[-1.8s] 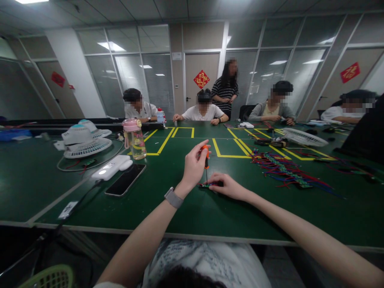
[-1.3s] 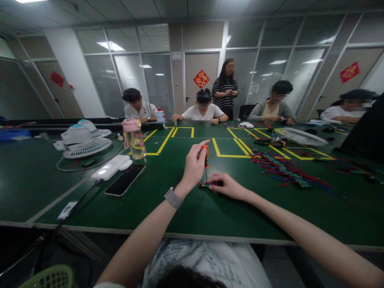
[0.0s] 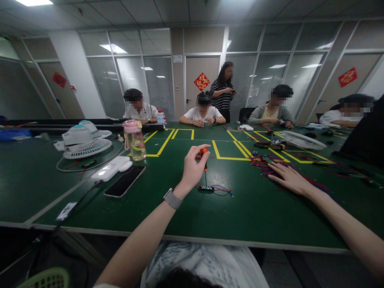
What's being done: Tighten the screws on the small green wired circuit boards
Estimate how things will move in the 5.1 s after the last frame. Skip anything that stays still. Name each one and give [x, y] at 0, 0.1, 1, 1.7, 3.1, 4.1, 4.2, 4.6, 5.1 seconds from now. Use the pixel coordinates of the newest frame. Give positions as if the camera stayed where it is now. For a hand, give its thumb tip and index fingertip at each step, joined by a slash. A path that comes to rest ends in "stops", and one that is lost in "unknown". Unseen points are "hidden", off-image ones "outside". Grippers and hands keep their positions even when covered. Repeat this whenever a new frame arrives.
right hand: [269, 176]/[268, 164] [269, 176]/[267, 165] [266, 173]/[262, 162] [264, 171]/[260, 160] [300, 152]/[289, 153] [209, 191]/[207, 188] stops

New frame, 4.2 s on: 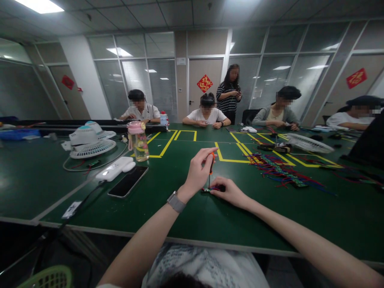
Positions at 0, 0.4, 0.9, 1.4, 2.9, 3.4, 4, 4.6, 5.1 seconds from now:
left hand: [214, 156]/[220, 150] [212, 156]/[219, 148] [211, 155]/[217, 147] [212, 155]/[216, 147] [214, 157]/[215, 152] [208, 153]/[213, 148] [208, 153]/[213, 145] [215, 157]/[217, 151] [215, 157]/[218, 151]

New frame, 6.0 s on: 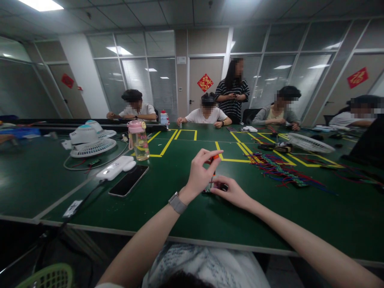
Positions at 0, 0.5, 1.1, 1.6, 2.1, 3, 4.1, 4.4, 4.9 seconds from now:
left hand: [219, 159]/[224, 152] [209, 169]/[210, 148] [156, 185]/[152, 175] [157, 185]/[152, 175] [160, 186]/[153, 175] [163, 187]/[158, 176] [162, 187]/[156, 176] stops
right hand: [210, 189]/[209, 185] [208, 170]/[212, 174] [209, 173]/[209, 174] stops

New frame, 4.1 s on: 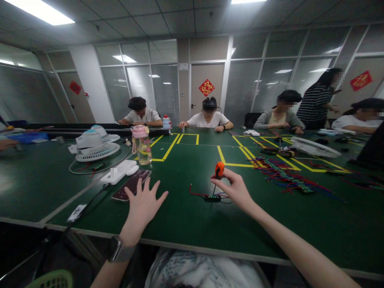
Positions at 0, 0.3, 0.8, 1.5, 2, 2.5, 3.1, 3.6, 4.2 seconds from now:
left hand: [164, 191]/[158, 181] [164, 191]/[157, 179] [164, 191]/[157, 179] [164, 191]/[159, 178] [181, 184]/[187, 173] [172, 167]/[171, 156] [143, 181]/[145, 172] [145, 179]/[147, 174] [225, 163]/[233, 163]

